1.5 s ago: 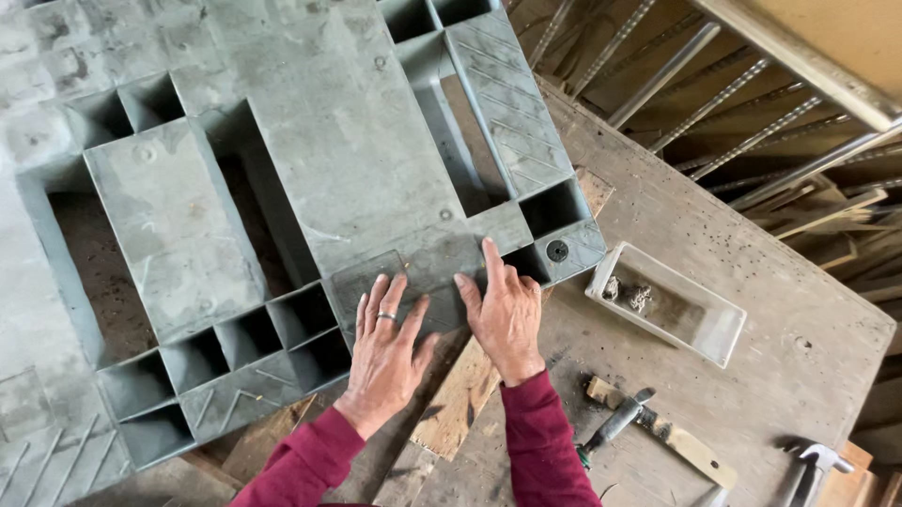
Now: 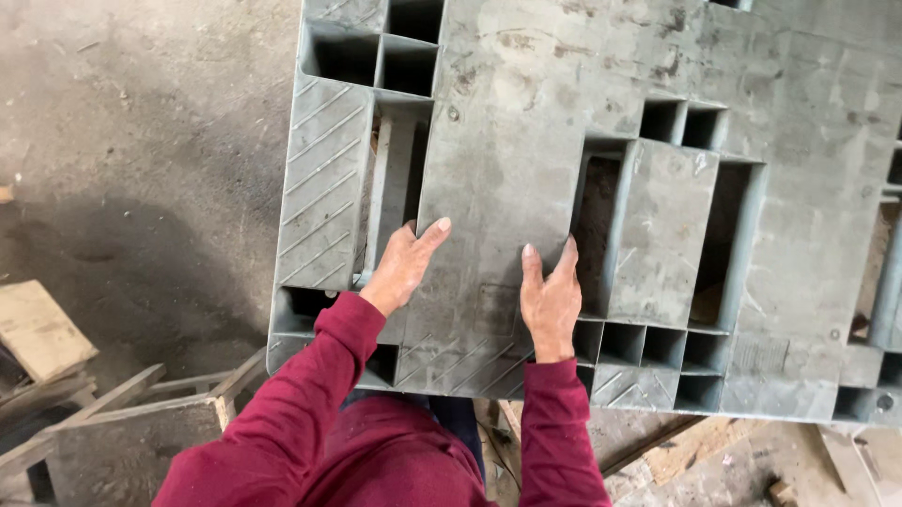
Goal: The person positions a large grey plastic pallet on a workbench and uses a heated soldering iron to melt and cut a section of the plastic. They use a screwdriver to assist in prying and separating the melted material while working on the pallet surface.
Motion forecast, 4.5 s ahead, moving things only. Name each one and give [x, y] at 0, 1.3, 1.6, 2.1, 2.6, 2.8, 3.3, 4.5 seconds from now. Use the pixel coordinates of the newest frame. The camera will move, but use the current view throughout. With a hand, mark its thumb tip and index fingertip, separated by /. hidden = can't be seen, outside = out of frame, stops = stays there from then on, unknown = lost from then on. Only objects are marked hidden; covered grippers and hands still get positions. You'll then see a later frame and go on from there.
large grey plastic pallet: [606, 183] [573, 123] [528, 193] [552, 218] [521, 240] [523, 235] [567, 205] outside
left hand: [447, 217]/[439, 226] [458, 293]/[456, 309] [507, 337]/[455, 280] [495, 413]/[458, 393] [471, 444]/[443, 419] [455, 444]/[425, 435] [449, 430]/[424, 417] [521, 267]/[493, 244]
right hand: [529, 248]/[574, 233] [677, 403]/[693, 405] [636, 387]/[609, 389] [637, 388]/[573, 352] [642, 397]/[576, 357] [643, 401]/[576, 359] [647, 404]/[587, 351] [795, 242]/[730, 203]

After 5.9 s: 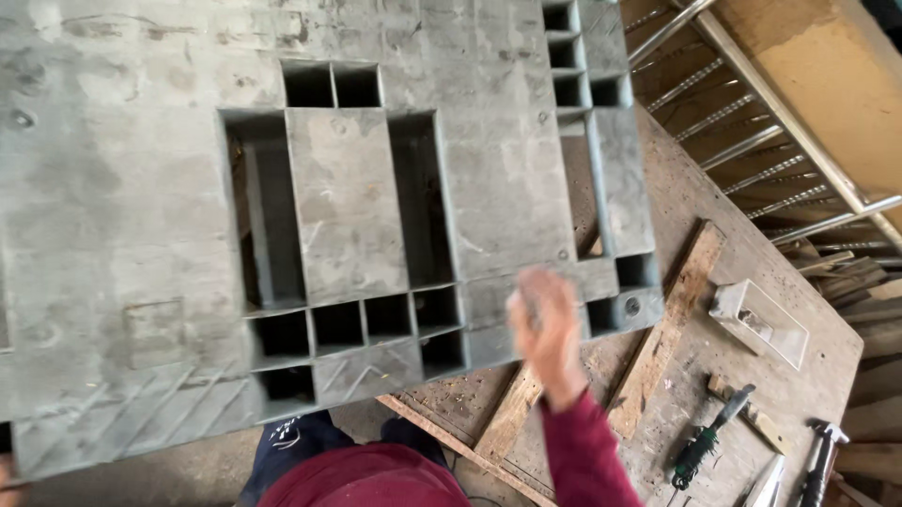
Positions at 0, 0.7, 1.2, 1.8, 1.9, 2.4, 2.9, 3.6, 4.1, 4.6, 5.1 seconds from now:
large grey plastic pallet: [324, 169] [359, 189] [378, 183] [451, 176] [462, 167] [486, 169] [494, 243] [521, 244] [545, 268] [543, 281] [558, 284]
left hand: [381, 359]/[354, 321] [497, 298]/[468, 264] [398, 329]/[399, 285] [598, 330]/[592, 284] [604, 333]/[589, 274] [537, 324]/[531, 291] [471, 315]/[455, 293] [643, 289]/[618, 256] [606, 268]/[557, 246] [592, 272]/[547, 249] [603, 280]/[574, 258]
right hand: [511, 305]/[516, 285] [456, 339]/[468, 301] [347, 394]/[366, 353] [637, 261]/[645, 252] [631, 241]/[638, 245] [584, 272]/[589, 300] [500, 346]/[494, 363] [584, 406]/[584, 429] [589, 422]/[584, 444] [588, 420]/[583, 443] [582, 415]/[577, 434]

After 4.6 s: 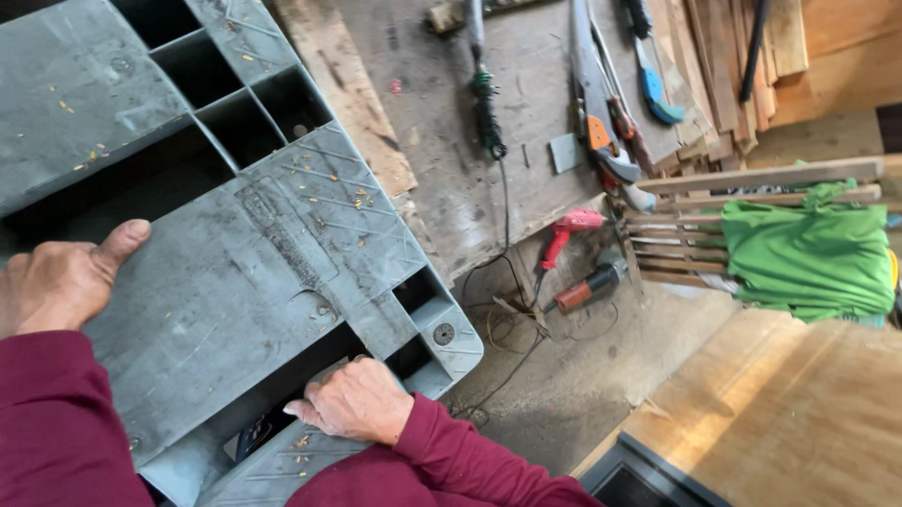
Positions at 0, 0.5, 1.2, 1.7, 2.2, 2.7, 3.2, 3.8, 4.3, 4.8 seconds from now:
large grey plastic pallet: [197, 253] [203, 237] [248, 251] [137, 335] stops
green-handled soldering iron: [481, 79] [481, 79] [481, 79] [481, 79] [481, 79] [481, 79] [559, 145] [696, 227] [631, 264] [617, 291]
clear amber-handled screwdriver: [581, 113] [581, 113] [581, 113] [581, 113] [581, 113] [581, 113] [581, 113] [581, 113] [581, 113] [549, 191]
small grey plastic scrap: hidden hidden hidden hidden [521, 290] [525, 181] [483, 138] stops
left hand: [142, 239]/[99, 283] [135, 254]/[102, 269] [269, 272]/[222, 246] [428, 373]/[437, 339] [546, 281]/[557, 249] [579, 232]/[571, 211] [565, 198]/[559, 196] [609, 160]/[594, 150] [535, 163]/[535, 153] [538, 203]/[502, 199]
right hand: [291, 413]/[334, 406] [292, 406]/[328, 398] [290, 406]/[295, 388] [426, 385]/[432, 373] [553, 280]/[559, 268] [536, 171]/[549, 154] [590, 169]/[579, 171] [682, 251]/[678, 253] [629, 301]/[612, 286] [612, 326]/[597, 318]

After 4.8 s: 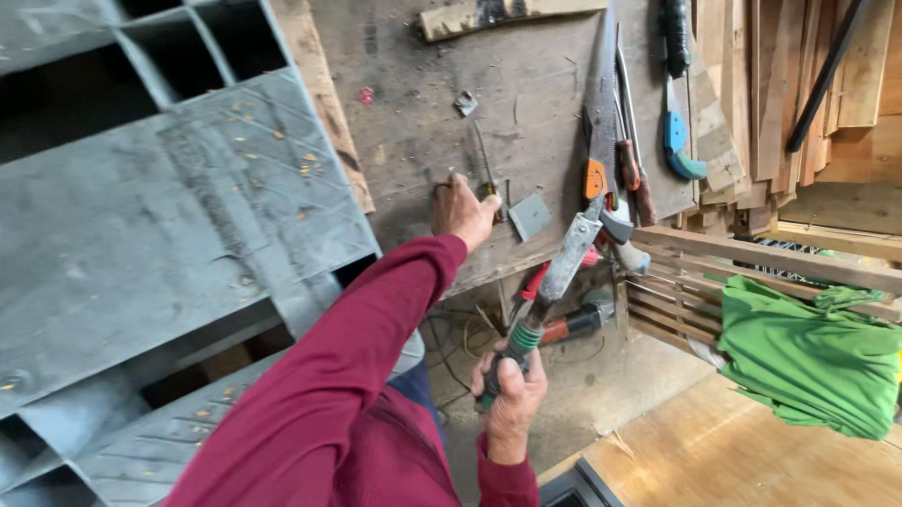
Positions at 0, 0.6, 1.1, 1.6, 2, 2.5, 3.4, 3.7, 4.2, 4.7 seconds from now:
green-handled soldering iron: [531, 324] [475, 310] [277, 411] [217, 403] [198, 389] [194, 392] [176, 400] [174, 400] [191, 400] [229, 427]
clear amber-handled screwdriver: [492, 190] [325, 219] [39, 208] [32, 199] [44, 193] [44, 192] outside outside outside outside
left hand: [494, 194]/[459, 179] [333, 236]/[329, 218] [71, 225]/[52, 194] [65, 217]/[47, 187] [73, 214]/[57, 184] [75, 212]/[57, 180] outside outside [33, 264]/[4, 231] [64, 260]/[29, 231]
right hand: [511, 362]/[506, 345] [462, 360]/[459, 340] [268, 462]/[276, 452] [194, 452]/[212, 439] [166, 444]/[189, 436] [166, 457]/[201, 427] [150, 471]/[196, 436] [144, 472]/[193, 434] [169, 465]/[205, 434] [207, 493]/[218, 477]

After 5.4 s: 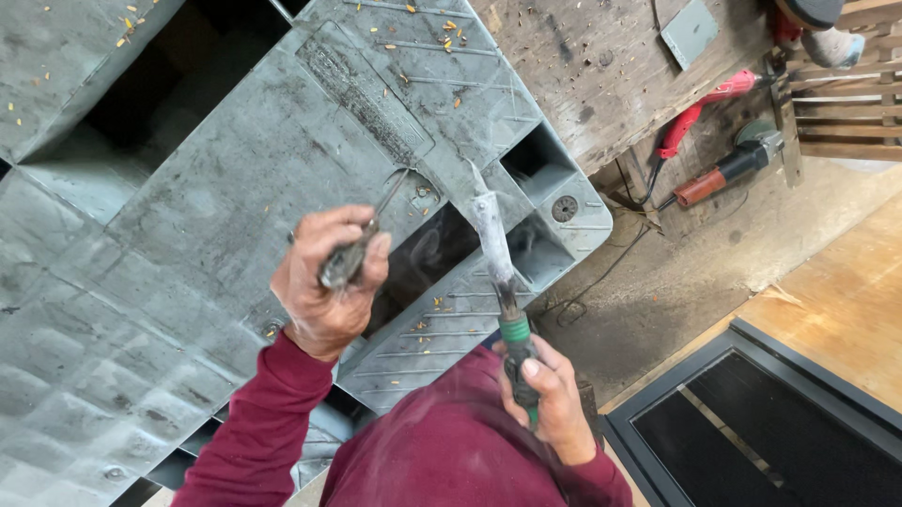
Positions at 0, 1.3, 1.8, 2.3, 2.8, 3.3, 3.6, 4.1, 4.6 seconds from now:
green-handled soldering iron: [510, 310] [522, 234] [527, 233] [523, 212] [500, 200] [498, 190] [474, 200] [484, 308] [479, 328]
clear amber-handled screwdriver: [355, 249] [347, 162] [160, 117] [407, 296] [429, 275] [430, 280] [451, 269] [414, 273] [428, 272]
left hand: [388, 241]/[354, 228] [386, 109]/[385, 165] [290, 98]/[311, 147] [380, 259]/[390, 248] [362, 190]/[385, 170] [385, 208]/[401, 187] [381, 229]/[398, 218] [360, 248]/[369, 247] [371, 246]/[401, 228]
right hand: [532, 361]/[500, 347] [535, 286]/[517, 274] [539, 285]/[521, 273] [547, 273]/[526, 258] [519, 252]/[512, 236] [501, 244]/[505, 234] [484, 253]/[487, 237] [502, 360]/[505, 340] [487, 380]/[493, 355]

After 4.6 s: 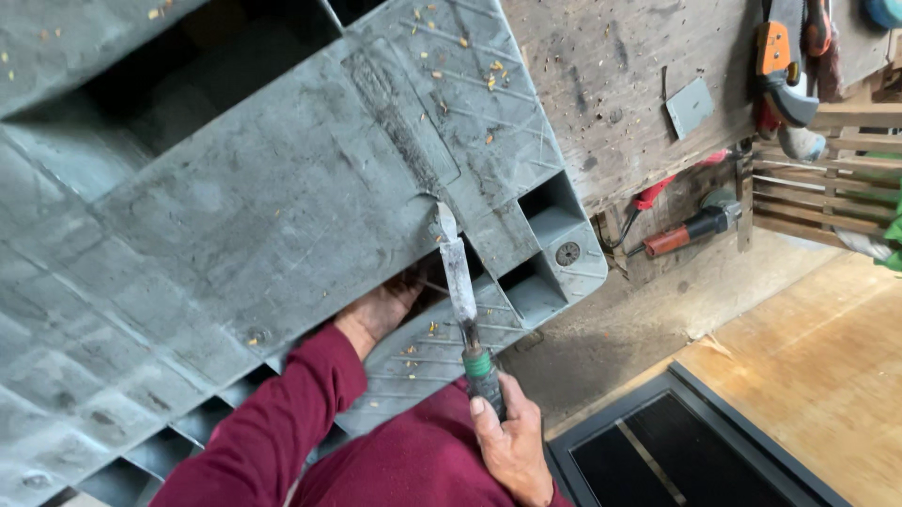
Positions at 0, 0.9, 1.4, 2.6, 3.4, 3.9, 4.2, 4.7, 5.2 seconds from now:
green-handled soldering iron: [472, 345] [414, 338] [363, 332] [354, 319] [385, 338] [412, 339] [418, 342] [431, 331] [438, 303]
clear amber-handled screwdriver: [423, 283] [310, 361] [208, 231] [319, 99] [298, 107] [299, 103] [298, 103] [278, 107] [295, 119]
left hand: [369, 249]/[402, 236] [328, 367]/[329, 336] [176, 213]/[208, 190] [279, 73]/[312, 69] [272, 85]/[304, 92] [277, 83]/[307, 88] [279, 83]/[307, 96] [254, 86]/[290, 94] [274, 88]/[301, 101]
right hand: [476, 399]/[482, 374] [397, 398]/[405, 375] [334, 391]/[344, 369] [327, 377]/[329, 361] [378, 397]/[360, 390] [416, 402]/[393, 393] [423, 402]/[405, 393] [446, 389]/[421, 389] [459, 352]/[454, 400]

